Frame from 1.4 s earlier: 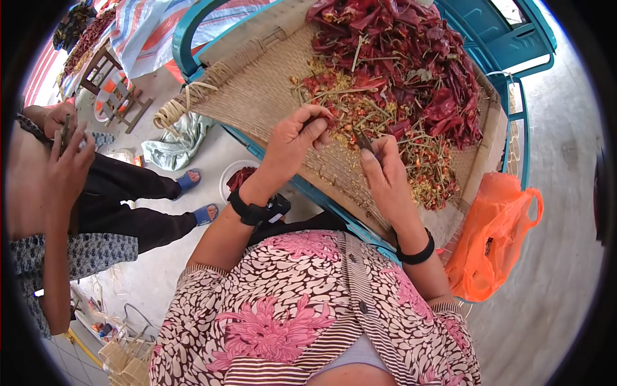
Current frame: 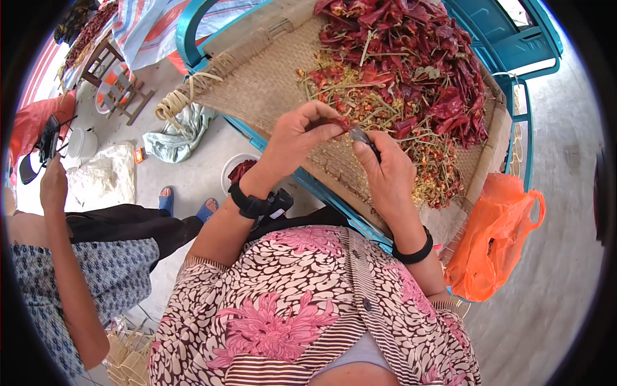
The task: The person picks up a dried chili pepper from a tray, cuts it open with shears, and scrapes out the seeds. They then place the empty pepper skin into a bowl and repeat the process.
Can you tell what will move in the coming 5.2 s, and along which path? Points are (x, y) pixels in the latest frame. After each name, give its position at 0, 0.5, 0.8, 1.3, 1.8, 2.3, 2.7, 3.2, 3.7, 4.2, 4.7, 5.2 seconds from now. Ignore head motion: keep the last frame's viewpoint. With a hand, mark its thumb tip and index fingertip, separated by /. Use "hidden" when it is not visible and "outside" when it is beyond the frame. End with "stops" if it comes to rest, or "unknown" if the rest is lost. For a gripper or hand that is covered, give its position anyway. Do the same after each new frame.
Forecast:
small metal shears: (362, 138) (424, 107) (380, 143) (407, 84) (403, 62) (424, 87) (413, 120) (412, 116) (365, 141) (427, 119) (391, 143) (382, 141)
dark red dried chili: (336, 124) (341, 133) (340, 122) (343, 107) (346, 93) (328, 93) (358, 106) (349, 125) (341, 124) (332, 123) (322, 122) (327, 132)
slender red dried chili: hidden hidden hidden hidden hidden (402, 75) (385, 103) (372, 113) (354, 119) (371, 133) (348, 111) (351, 121)
left hand: (338, 127)/(339, 119) (343, 134)/(345, 131) (346, 131)/(346, 125) (335, 101)/(341, 90) (353, 98)/(344, 91) (352, 88)/(349, 88) (386, 100)/(393, 101) (372, 119)/(375, 106) (364, 120)/(366, 125) (369, 131)/(373, 142) (351, 119)/(353, 116) (358, 131)/(358, 126)
right hand: (361, 144)/(366, 139) (430, 114)/(410, 123) (359, 140)/(369, 131) (402, 90)/(411, 89) (400, 66)/(411, 68) (414, 84)/(418, 95) (400, 122)/(395, 135) (391, 113)/(384, 106) (371, 127)/(373, 126) (409, 110)/(400, 119) (375, 149)/(386, 135) (367, 147)/(376, 136)

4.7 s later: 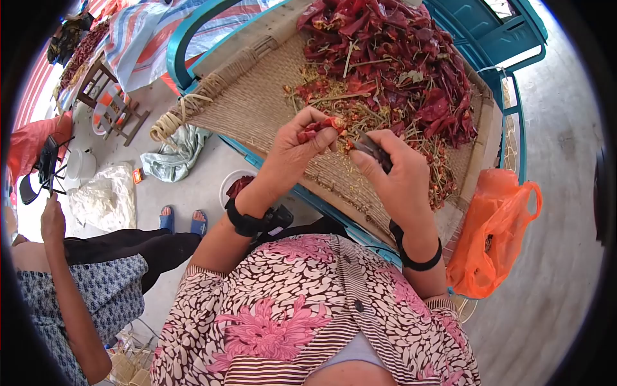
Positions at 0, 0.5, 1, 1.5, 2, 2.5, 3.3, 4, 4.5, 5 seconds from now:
small metal shears: (372, 151) (363, 149) (382, 145) (364, 161) (363, 161) (362, 182) (392, 150) (388, 83) (424, 104) (402, 142)
slender red dried chili: (329, 124) (333, 133) (339, 150) (340, 147) (338, 149) (343, 159) (329, 144) (310, 130) (325, 114) hidden
broad bright red dried chili: (361, 86) (361, 86) (361, 86) (361, 86) (361, 86) (361, 86) (361, 86) (360, 82) (395, 86) (354, 135)
left hand: (332, 131)/(334, 128) (340, 141)/(340, 137) (347, 157)/(347, 152) (343, 152)/(345, 148) (345, 157)/(343, 157) (342, 165)/(346, 164) (333, 151)/(333, 152) (325, 129)/(323, 131) (345, 108)/(355, 111) (347, 112)/(352, 112)
right hand: (356, 158)/(367, 143) (348, 157)/(359, 145) (369, 149)/(373, 152) (349, 168)/(360, 159) (352, 166)/(360, 154) (372, 168)/(356, 187) (382, 152)/(385, 155) (380, 86)/(380, 78) (408, 92)/(402, 84) (380, 134)/(375, 130)

